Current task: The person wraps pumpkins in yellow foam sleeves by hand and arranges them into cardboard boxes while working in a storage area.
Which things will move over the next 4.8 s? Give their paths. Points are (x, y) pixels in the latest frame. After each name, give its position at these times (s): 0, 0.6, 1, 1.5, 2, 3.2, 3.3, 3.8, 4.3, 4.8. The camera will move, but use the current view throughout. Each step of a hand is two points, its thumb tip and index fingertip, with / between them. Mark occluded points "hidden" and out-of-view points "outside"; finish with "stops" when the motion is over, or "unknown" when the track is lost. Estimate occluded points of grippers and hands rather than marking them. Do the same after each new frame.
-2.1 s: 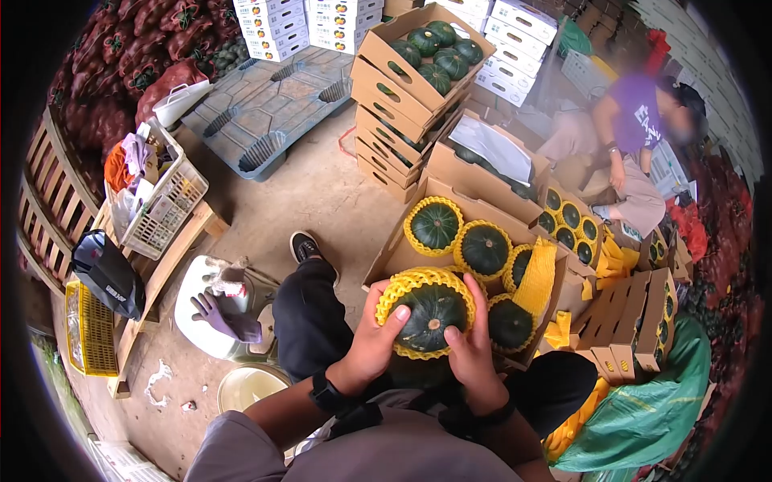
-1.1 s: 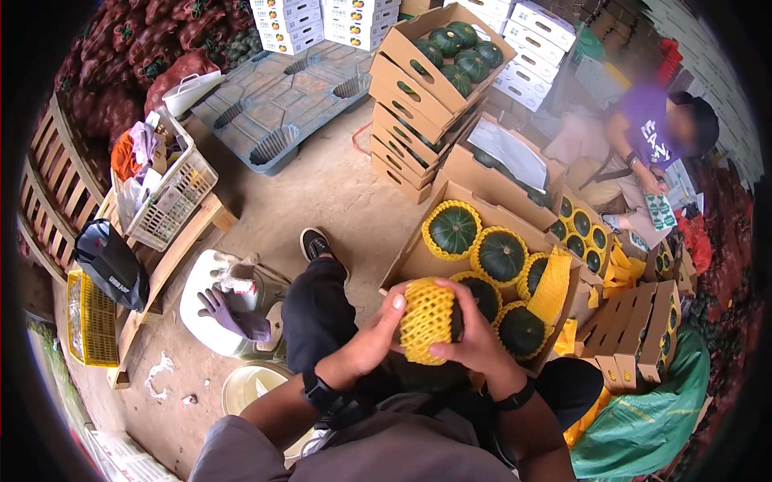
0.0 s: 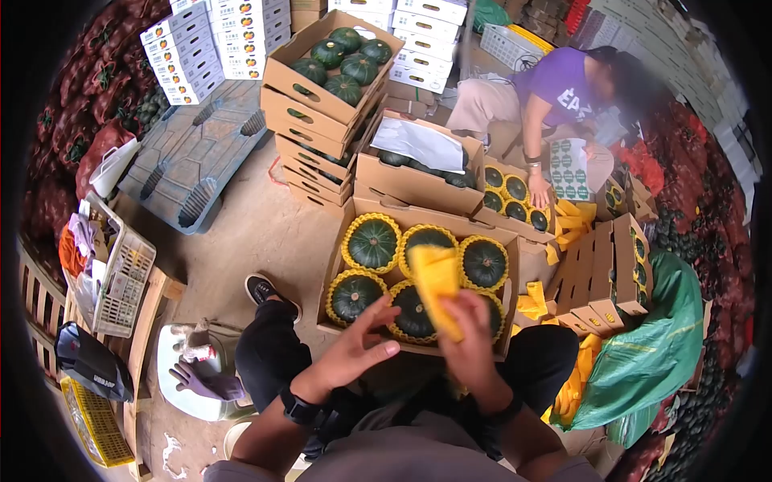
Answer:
cardboard box of sleeved pumpkins: (417, 277) (451, 290) (567, 272) (548, 280) (511, 295) (522, 296) stops
cardboard box of green pumpkins: hidden hidden hidden (458, 279) (458, 279) (433, 301) stops
yellow foam sleeve: (438, 289) (332, 272) (490, 242) (528, 222) (434, 204) (372, 272) (362, 269) (403, 281) (432, 291) (460, 321)
left hand: (385, 327)/(384, 303) (334, 270)/(351, 264) (492, 237)/(488, 228) (529, 224)/(526, 227) (435, 204)/(432, 205) (374, 272)/(364, 275) (365, 269)/(360, 273) (420, 290)/(407, 278) (444, 299)/(426, 288) (460, 331)/(450, 312)
right hand: (452, 330)/(455, 305) (515, 340)/(519, 303) (624, 323)/(610, 294) (566, 345)/(558, 329) (519, 341)/(525, 335) (503, 303)/(506, 294) (520, 307)/(526, 293) (578, 376)/(580, 372) (559, 380)/(577, 375) (530, 376)/(529, 368)

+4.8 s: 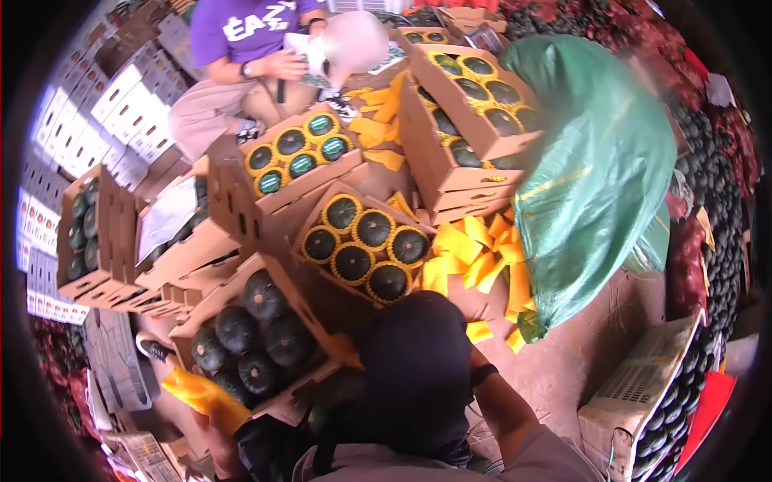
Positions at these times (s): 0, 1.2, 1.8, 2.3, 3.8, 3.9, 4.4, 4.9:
dark green pumpkin: (288, 341) hidden (277, 341) (241, 379) stops
yellow foam sleeve: (205, 398) (183, 393) (168, 426) (210, 433) (253, 433) (251, 430) (228, 426) (191, 399)
yellow foam sleeve: hidden hidden (243, 389) (159, 400) stops
left hand: (211, 405)/(205, 388) (180, 394)/(183, 367) (166, 429)/(166, 407) (206, 430)/(207, 415) (251, 451)/(235, 439) (247, 451)/(233, 442) (173, 438)/(208, 405) (151, 423)/(168, 380)
right hand: (445, 318)/(442, 306) (221, 342)/(215, 338) (286, 365)/(273, 357) (272, 432)/(270, 423) (268, 422)/(251, 410) (276, 410)/(261, 405) (246, 405)/(241, 396) (223, 402)/(210, 388)

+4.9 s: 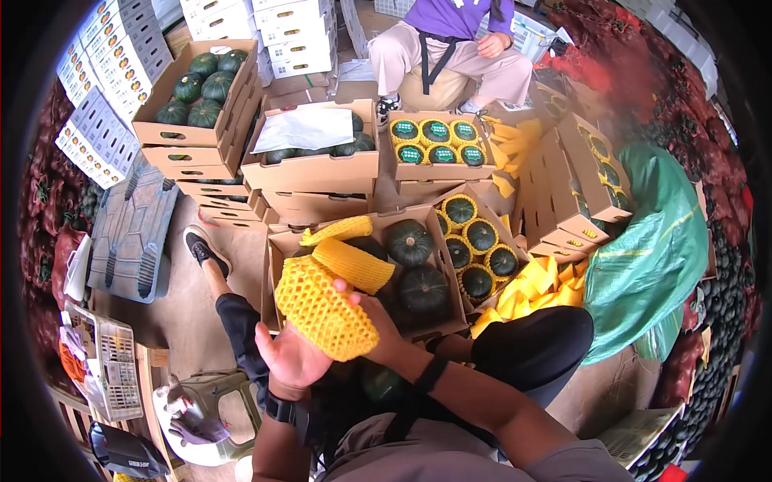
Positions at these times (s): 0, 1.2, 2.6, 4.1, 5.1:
dark green pumpkin: (423, 290) (399, 358) (496, 331) (418, 299) (418, 299)
yellow foam sleeve: (324, 308) (397, 336) (503, 340) (426, 303) (426, 303)
yellow foam sleeve: (418, 277) (418, 277) (424, 248) (407, 350) (428, 361)
left hand: (258, 320)/(319, 275) (379, 379)/(384, 330) (416, 277)/(411, 250) (407, 334)/(411, 320) (390, 351)/(402, 335)
right hand: (345, 325)/(340, 305) (429, 330)/(429, 320) (515, 339)/(500, 302) (451, 311)/(439, 304) (473, 326)/(435, 312)

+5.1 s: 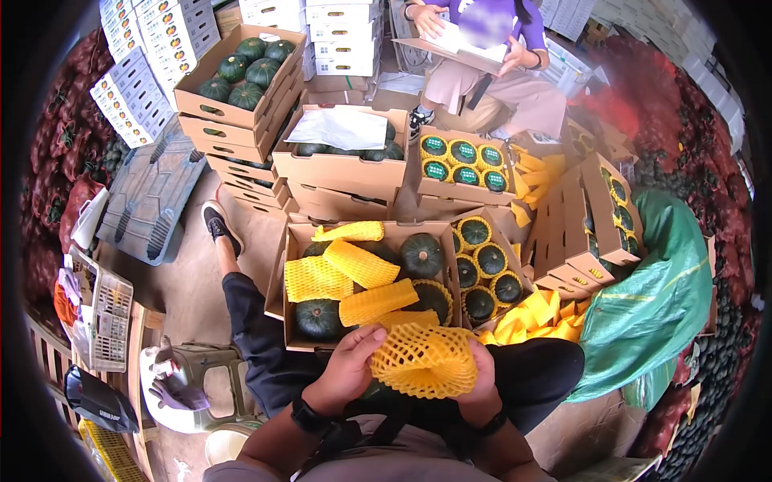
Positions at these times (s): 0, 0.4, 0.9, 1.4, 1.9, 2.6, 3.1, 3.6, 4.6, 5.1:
dark green pumpkin: (422, 255) (422, 255) (421, 251) (417, 255) (377, 328) (354, 383) (367, 346) (364, 348) (418, 256) (420, 257)
yellow foam sleeve: (422, 359) (382, 398) (366, 298) (372, 311) (345, 294) (358, 336) (368, 327) (355, 346) (414, 256) (420, 257)
yellow foam sleeve: (378, 301) (378, 301) (378, 301) (378, 301) (378, 301) (378, 301) (378, 301) (378, 301) (360, 272) (358, 393)
left hand: (388, 348)/(401, 335) (383, 381)/(373, 386) (333, 296)/(372, 275) (362, 314)/(373, 289) (373, 350)/(348, 295) (324, 396)/(361, 349) (374, 363)/(338, 311) (337, 345)/(366, 325) (356, 294)/(354, 281) (367, 393)/(348, 384)
right hand: (469, 338)/(436, 320) (408, 365)/(397, 374) (412, 254)/(421, 232) (404, 276)/(406, 230) (392, 339)/(402, 295) (382, 355)/(361, 346) (397, 337)/(404, 314) (371, 367)/(386, 311) (408, 278)/(404, 245) (380, 390)/(372, 379)

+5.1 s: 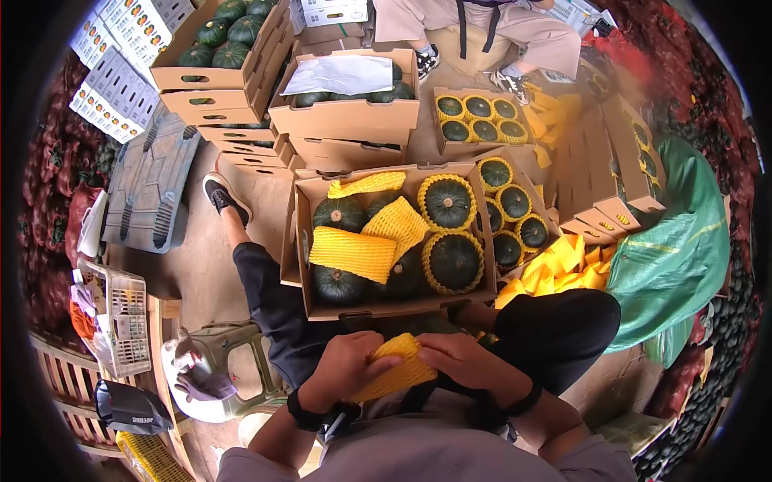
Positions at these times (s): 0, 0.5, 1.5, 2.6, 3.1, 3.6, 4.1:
dark green pumpkin: (402, 277) (402, 277) (399, 294) (413, 322) (402, 308) (401, 319) (389, 325)
yellow foam sleeve: (393, 366) (438, 326) (401, 310) (411, 325) (399, 309) (396, 318) (383, 326)
left hand: (403, 366)/(380, 357) (432, 349)/(430, 311) (388, 273)/(378, 257) (371, 303)/(368, 263) (365, 298)/(387, 281) (363, 290)/(392, 279) (336, 320)/(375, 286)
right hand: (417, 361)/(407, 348) (438, 321)/(453, 311) (416, 309)/(421, 261) (434, 319)/(434, 277) (415, 314)/(427, 267) (412, 337)/(414, 272) (410, 328)/(417, 270)

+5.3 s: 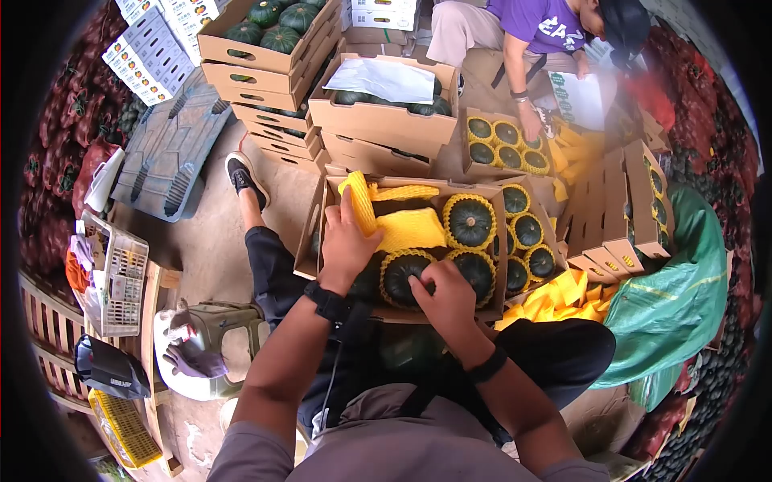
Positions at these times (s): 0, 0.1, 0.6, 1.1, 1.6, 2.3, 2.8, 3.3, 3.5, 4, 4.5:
dark green pumpkin: (363, 277) (363, 277) (363, 277) (363, 277) (363, 277) (363, 277) (335, 270) (348, 351) (358, 319) (356, 324) (360, 284)
yellow foam sleeve: (358, 202) (355, 203) (396, 282) (412, 374) (421, 354) (320, 320) (287, 307) (350, 312) (362, 304) (355, 320) (350, 285)
yellow foam sleeve: (410, 229) (410, 229) (454, 258) (459, 264) stops
left hand: (372, 227)/(346, 187) (367, 233)/(343, 191) (385, 280)/(391, 271) (408, 375)/(388, 350) (394, 342)/(407, 325) (230, 333)/(309, 281) (302, 328)/(284, 283) (313, 364)/(340, 323) (355, 339)/(330, 293) (322, 328)/(331, 290) (314, 293)/(313, 280)
right hand: (413, 292)/(423, 258) (427, 261)/(448, 231) (470, 235)/(480, 219) (415, 362)/(406, 349) (462, 323)/(429, 313) (353, 333)/(346, 305) (324, 302)/(339, 243) (382, 325)/(376, 311) (400, 303)/(405, 291) (375, 320)/(376, 276) (354, 314)/(366, 244)

